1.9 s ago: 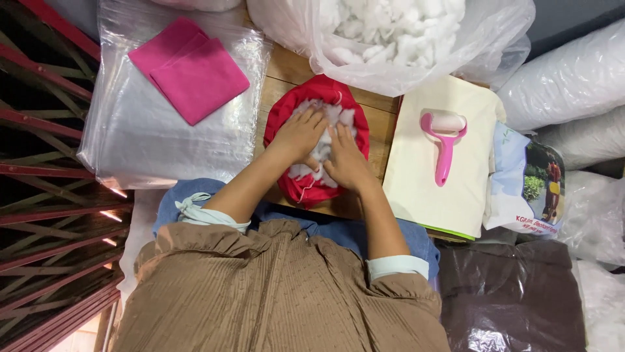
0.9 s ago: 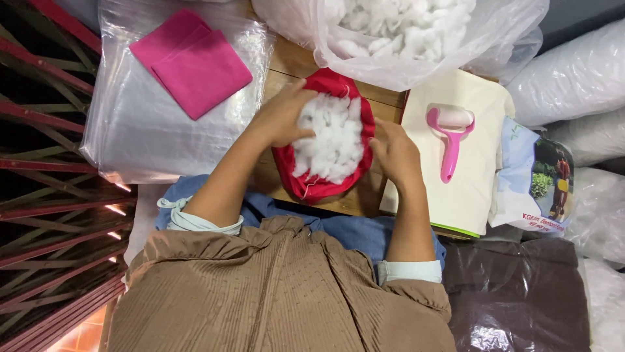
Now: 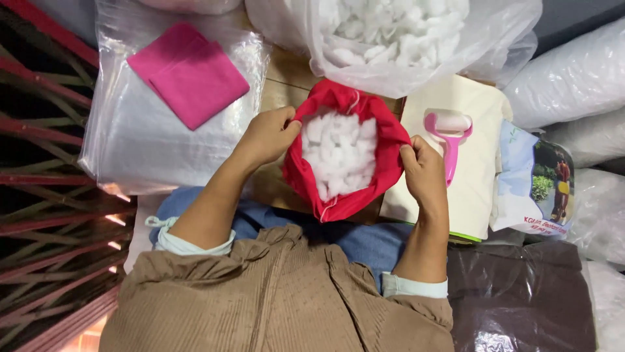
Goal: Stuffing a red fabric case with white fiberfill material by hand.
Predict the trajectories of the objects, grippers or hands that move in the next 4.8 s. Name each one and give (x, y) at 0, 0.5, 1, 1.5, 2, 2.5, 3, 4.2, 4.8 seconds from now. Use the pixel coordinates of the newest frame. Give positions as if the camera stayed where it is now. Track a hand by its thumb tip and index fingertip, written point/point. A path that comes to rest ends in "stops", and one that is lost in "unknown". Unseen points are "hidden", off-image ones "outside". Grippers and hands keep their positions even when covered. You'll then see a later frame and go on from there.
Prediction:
red fabric case: (344, 149) (337, 153) (338, 154) (339, 162) (343, 138) (333, 157) (347, 143) (340, 144) (336, 150)
left hand: (297, 125)/(293, 131) (301, 129)/(293, 119) (317, 109)/(322, 98) (293, 182)/(285, 180) (269, 110)/(268, 114) (282, 136)/(289, 137) (265, 145)/(282, 105) (279, 141)/(302, 97) (333, 143)/(336, 114)
right hand: (405, 149)/(403, 159) (383, 145)/(396, 133) (387, 136)/(389, 134) (372, 136)/(376, 134) (419, 123)/(416, 121) (386, 149)/(393, 141) (413, 161)/(418, 129) (396, 157)/(402, 114) (361, 148)/(369, 117)

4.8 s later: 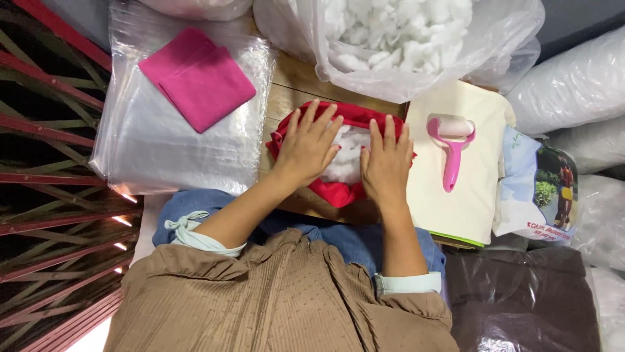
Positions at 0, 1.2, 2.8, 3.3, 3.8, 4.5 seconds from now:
left hand: (338, 146)/(341, 118) (324, 163)/(326, 138) (347, 172)/(353, 139) (382, 124)/(392, 95) (368, 29)/outside (368, 56)/outside
right hand: (365, 151)/(373, 121) (337, 181)/(336, 156) (361, 154)/(375, 126) (386, 122)/(396, 97) (384, 2)/outside (428, 49)/(437, 12)

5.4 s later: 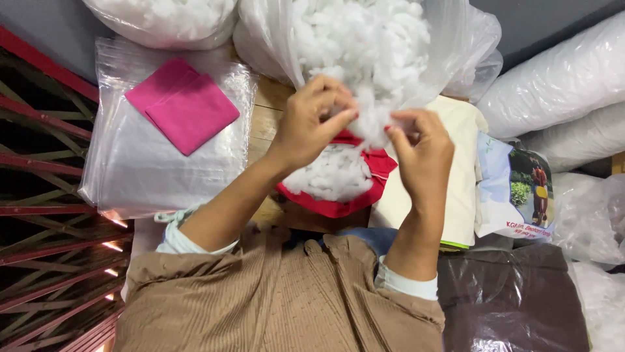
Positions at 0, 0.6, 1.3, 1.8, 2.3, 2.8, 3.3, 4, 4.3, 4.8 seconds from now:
red fabric case: (334, 174) (327, 168) (326, 164) (325, 168) (326, 166) (326, 167) (326, 168) (326, 169) (323, 171) (328, 173)
handful of white fiberfill: (371, 119) (331, 170) hidden hidden hidden hidden hidden hidden hidden hidden
left hand: (355, 111)/(354, 111) (315, 183)/(324, 166) (312, 177)/(317, 167) (309, 169)/(313, 162) (321, 183)/(322, 175) (306, 177)/(309, 161) (310, 159)/(310, 157) (334, 185)/(330, 166) (333, 179)/(332, 166) (327, 68)/(330, 71)
right hand: (391, 126)/(397, 114) (344, 177)/(343, 165) (323, 187)/(329, 169) (350, 190)/(350, 179) (351, 174)/(351, 156) (338, 189)/(340, 159) (331, 200)/(325, 163) (339, 186)/(339, 156) (347, 173)/(346, 148) (341, 82)/(340, 75)

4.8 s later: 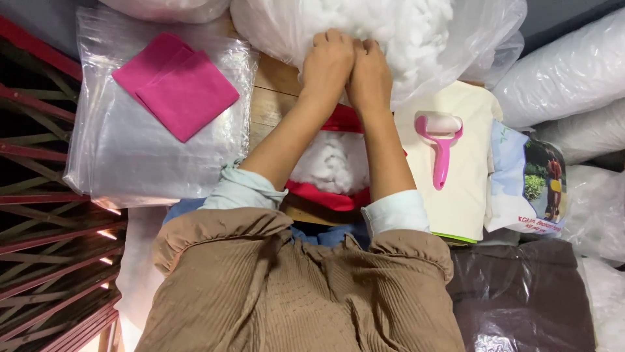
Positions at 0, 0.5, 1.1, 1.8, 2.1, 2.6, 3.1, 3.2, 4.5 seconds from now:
handful of white fiberfill: (355, 34) (375, 124) (332, 158) hidden hidden hidden hidden hidden hidden
handful of white fiberfill: hidden hidden hidden hidden hidden hidden (375, 14) (375, 19) (340, 155)
left hand: (336, 47)/(340, 49) (364, 105)/(363, 108) (320, 168)/(323, 159) (336, 162)/(336, 152) (324, 161)/(325, 160) (341, 163)/(340, 146) (343, 28)/(358, 11) (337, 21)/(348, 21) (323, 180)/(327, 171)
right hand: (352, 62)/(351, 54) (386, 117)/(388, 109) (341, 166)/(342, 157) (349, 168)/(342, 149) (354, 172)/(355, 142) (360, 158)/(360, 139) (372, 34)/outside (374, 21)/(376, 22) (356, 169)/(353, 154)

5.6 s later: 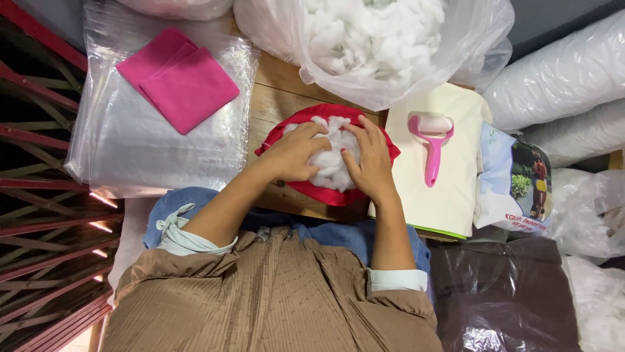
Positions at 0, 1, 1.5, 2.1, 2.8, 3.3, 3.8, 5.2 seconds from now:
left hand: (318, 170)/(329, 149) (303, 147)/(301, 141) (299, 160)/(300, 147) (338, 165)/(331, 135) (346, 185)/(346, 144) (342, 182)/(344, 143) (343, 187)/(350, 142) (298, 150)/(298, 150)
right hand: (344, 151)/(346, 127) (318, 168)/(318, 155) (337, 167)/(338, 161) (359, 157)/(357, 135) (383, 158)/(386, 131) (382, 171)/(378, 140) (372, 171)/(384, 145) (316, 182)/(308, 151)

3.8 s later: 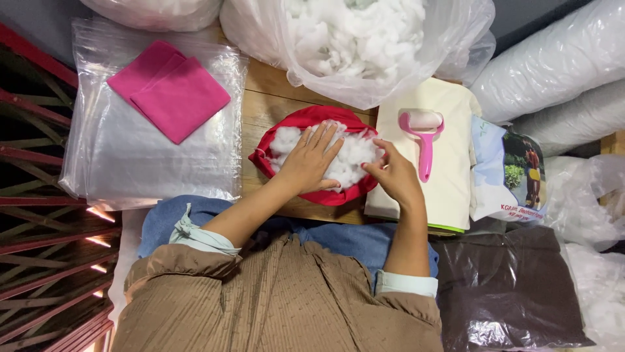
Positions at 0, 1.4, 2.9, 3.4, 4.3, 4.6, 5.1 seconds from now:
red fabric case: (318, 154) (320, 155) (320, 156) (327, 153) (335, 154) stops
left hand: (338, 187)/(341, 141) (290, 152)/(290, 152) (323, 186)/(330, 146) (266, 155)/(261, 147) (271, 131)/(274, 130) (270, 127)/(270, 120) (269, 123)/(286, 116)
right hand: (364, 168)/(374, 142) (310, 183)/(300, 153) (326, 178)/(331, 137) (294, 178)/(285, 150) (405, 143)/(405, 137) (401, 149)/(414, 142) (399, 152)/(400, 132)

